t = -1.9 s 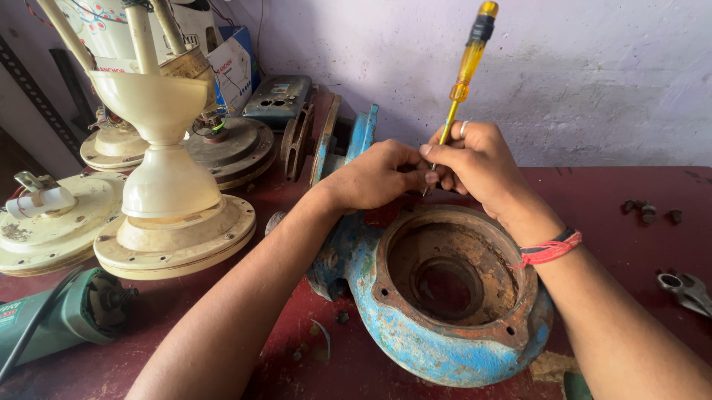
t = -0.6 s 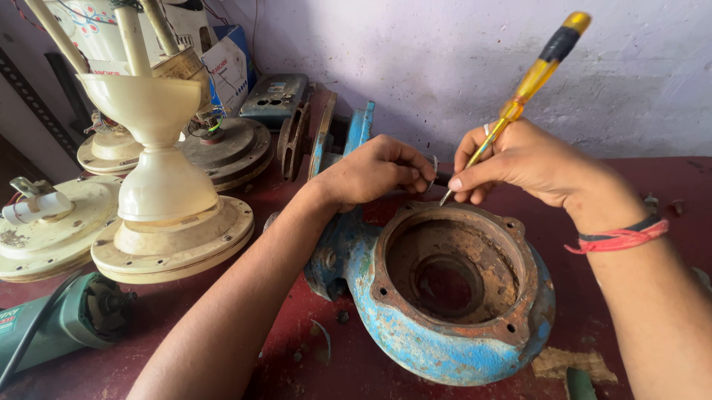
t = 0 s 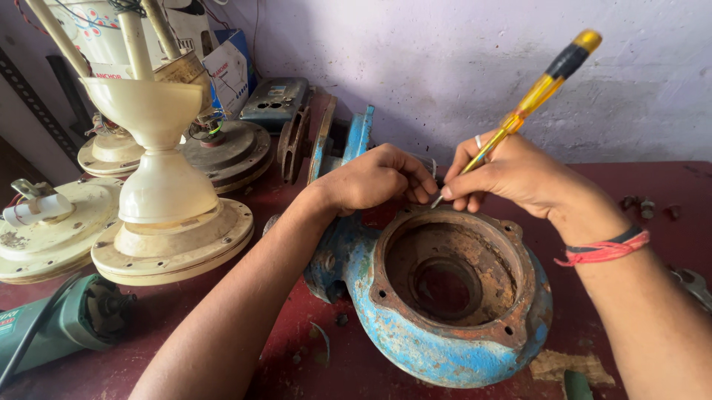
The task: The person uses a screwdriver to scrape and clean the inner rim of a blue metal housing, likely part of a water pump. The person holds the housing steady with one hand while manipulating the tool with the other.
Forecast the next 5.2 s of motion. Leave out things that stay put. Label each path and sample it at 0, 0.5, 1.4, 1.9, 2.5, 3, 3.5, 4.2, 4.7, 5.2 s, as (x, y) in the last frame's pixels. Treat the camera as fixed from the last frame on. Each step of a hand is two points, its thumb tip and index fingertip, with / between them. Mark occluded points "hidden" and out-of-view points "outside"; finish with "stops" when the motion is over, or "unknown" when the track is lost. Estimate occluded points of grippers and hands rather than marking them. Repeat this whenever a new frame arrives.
yellow screwdriver with black tape: (514, 121) (516, 114) (520, 114) (515, 118) (515, 116) (529, 123) (531, 121) (527, 119) (521, 129) (519, 130)
left hand: (403, 190)/(433, 194) (407, 191)/(435, 195) (405, 188)/(433, 196) (405, 191)/(433, 197) (406, 190)/(433, 195) (407, 190)/(433, 197) (406, 190)/(432, 196) (407, 188)/(434, 195) (409, 190)/(434, 197) (420, 194)/(431, 195)
right hand: (451, 190)/(456, 187) (454, 186)/(465, 184) (454, 188)/(468, 185) (450, 187)/(464, 186) (450, 188)/(462, 186) (465, 188)/(476, 186) (456, 191)/(470, 188) (454, 188)/(471, 185) (448, 191)/(462, 188) (445, 186)/(458, 185)

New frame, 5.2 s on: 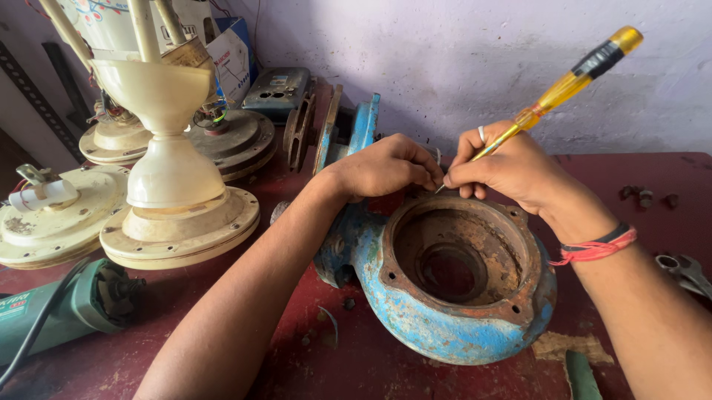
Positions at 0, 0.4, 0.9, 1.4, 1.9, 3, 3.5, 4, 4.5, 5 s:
yellow screwdriver with black tape: (527, 118) (530, 112) (525, 116) (537, 115) (543, 112) (554, 117) (543, 122) (552, 111) (538, 116) (531, 125)
right hand: (452, 174)/(465, 173) (453, 177)/(465, 175) (451, 180)/(464, 177) (465, 176)/(477, 174) (470, 176)/(484, 173) (473, 187)/(476, 185) (461, 181)/(470, 180) (463, 182)/(474, 181) (458, 184)/(471, 181) (447, 184)/(462, 181)

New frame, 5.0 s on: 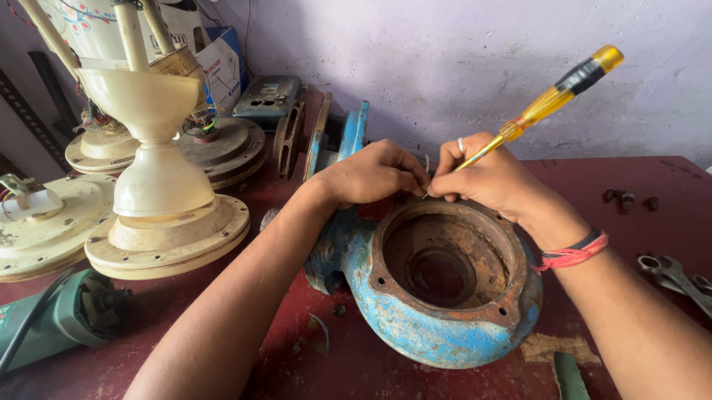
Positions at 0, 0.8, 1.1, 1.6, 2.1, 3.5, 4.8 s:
yellow screwdriver with black tape: (512, 130) (513, 138) (514, 138) (512, 140) (512, 141) (513, 143) (501, 151)
left hand: (413, 188)/(425, 190) (411, 185)/(425, 190) (411, 183)/(425, 186) (411, 183)/(425, 186) (412, 184)/(425, 188) (405, 172)/(425, 174) (400, 173)/(424, 177)
right hand: (433, 188)/(448, 185) (432, 190)/(444, 190) (431, 190)/(447, 190) (430, 191)/(443, 192) (430, 194)/(443, 194) (428, 197)/(443, 196) (419, 199)/(432, 198)

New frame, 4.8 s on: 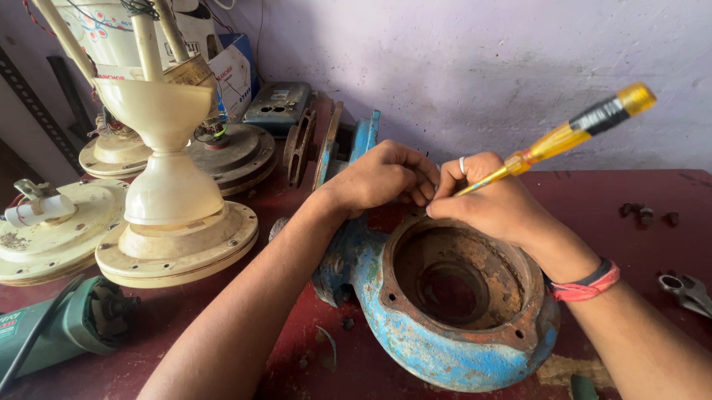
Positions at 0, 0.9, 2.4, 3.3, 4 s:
left hand: (413, 182)/(437, 186) (408, 185)/(438, 185) (395, 167)/(424, 159) stops

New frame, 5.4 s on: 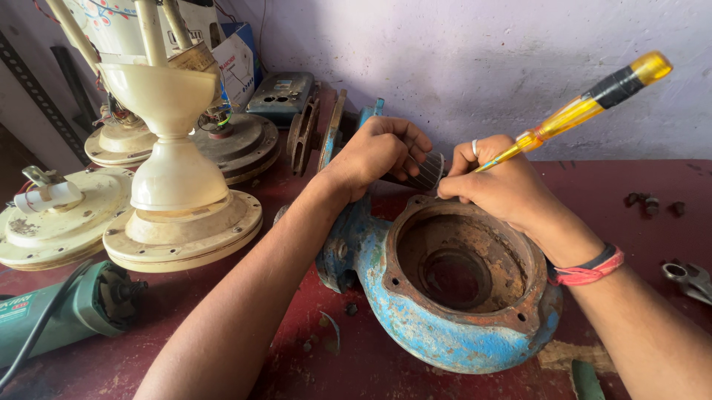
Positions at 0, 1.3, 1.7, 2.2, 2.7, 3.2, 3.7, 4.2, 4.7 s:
left hand: (399, 154)/(426, 150) (418, 150)/(428, 147) (418, 150)/(429, 146) (418, 152)/(429, 147) (417, 152)/(429, 147) (419, 152)/(429, 147) (419, 153)/(429, 149) (413, 140)/(425, 140) (402, 127)/(414, 132)
right hand: (439, 188)/(452, 191) (435, 189)/(447, 191) (438, 188)/(449, 191) (436, 189)/(447, 191) (432, 191)/(442, 190) (432, 189)/(443, 190) (430, 192)/(441, 194) (438, 193)/(436, 190) (429, 160)/(426, 150)

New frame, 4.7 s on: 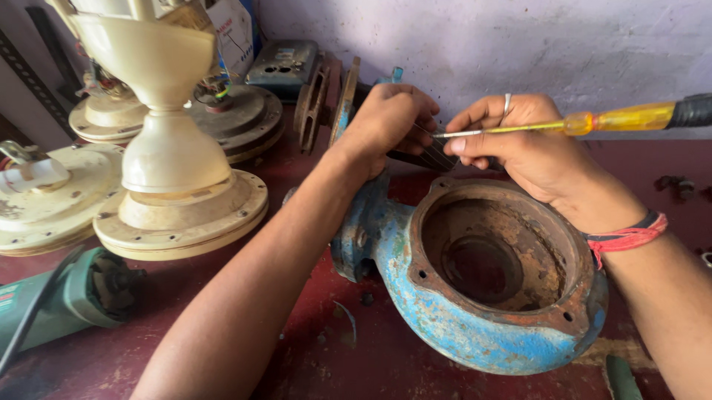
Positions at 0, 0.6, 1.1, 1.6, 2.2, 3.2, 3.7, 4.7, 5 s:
yellow screwdriver with black tape: (578, 123) (547, 69) (503, 68) (509, 71) (507, 77) (496, 80) stops
left hand: (423, 103)/(436, 110) (423, 108)/(435, 109) (426, 109)/(439, 112) (428, 108)/(439, 111) (430, 110)/(441, 114) (433, 111)/(442, 117) (428, 125)/(444, 119) stops
right hand: (457, 141)/(452, 130) (457, 135)/(466, 151) (444, 154)/(449, 154) (442, 158)/(452, 157) (440, 159)/(448, 161) (438, 164)/(441, 169) stops

